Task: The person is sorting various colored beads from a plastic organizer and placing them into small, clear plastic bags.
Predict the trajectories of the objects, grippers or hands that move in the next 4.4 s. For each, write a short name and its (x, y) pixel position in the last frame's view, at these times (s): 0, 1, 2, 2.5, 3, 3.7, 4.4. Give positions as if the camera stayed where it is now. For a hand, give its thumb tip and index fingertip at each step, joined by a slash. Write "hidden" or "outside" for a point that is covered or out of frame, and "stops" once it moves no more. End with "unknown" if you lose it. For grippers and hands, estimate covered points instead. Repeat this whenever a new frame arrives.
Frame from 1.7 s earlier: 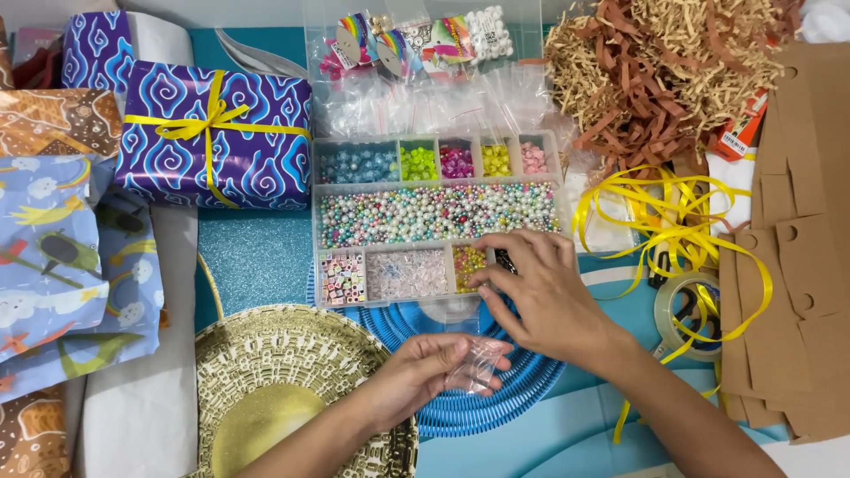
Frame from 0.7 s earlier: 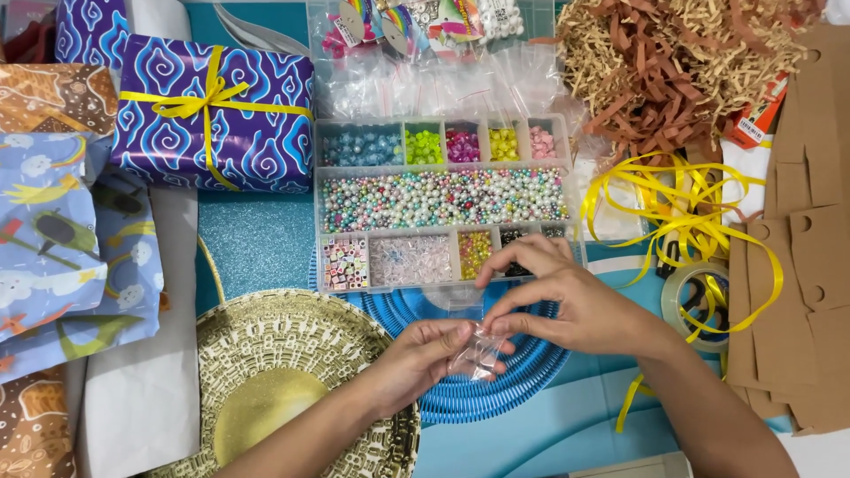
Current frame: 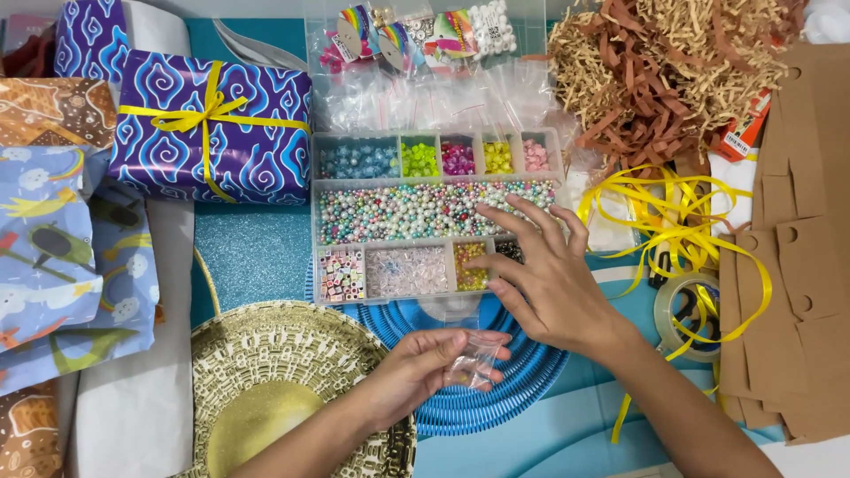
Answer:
right hand: (490, 281)/(467, 271) (488, 288)/(477, 286) (496, 332)/(473, 325) (494, 322)/(468, 312) (496, 289)/(489, 283) stops

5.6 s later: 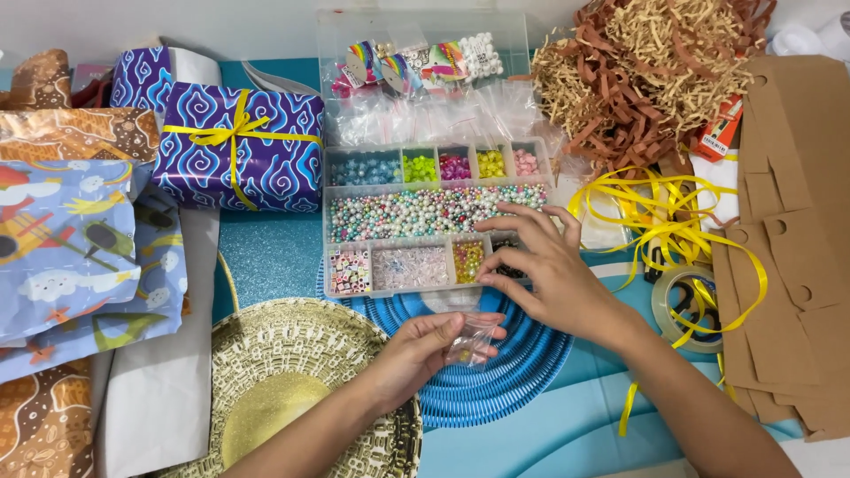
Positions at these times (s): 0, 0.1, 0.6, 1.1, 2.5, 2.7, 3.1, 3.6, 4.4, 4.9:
right hand: (484, 282)/(483, 283) (484, 297)/(477, 301) (486, 311)/(476, 320) (478, 280)/(466, 274) (484, 279)/(481, 282) (483, 278)/(476, 281) (483, 276)/(479, 279) (478, 282)/(476, 281) (488, 314)/(473, 322) (494, 271)/(489, 276)

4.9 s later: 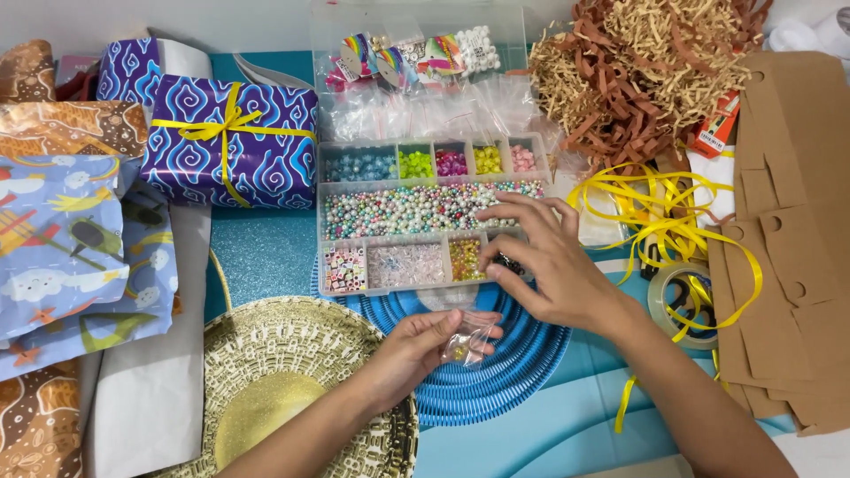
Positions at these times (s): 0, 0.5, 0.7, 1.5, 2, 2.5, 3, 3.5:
right hand: (491, 270)/(486, 275) (486, 267)/(482, 271) (481, 269)/(458, 259) (482, 274)/(473, 278) (483, 286)/(478, 291) (484, 314)/(475, 320) (488, 268)/(472, 275) (478, 271)/(455, 252)

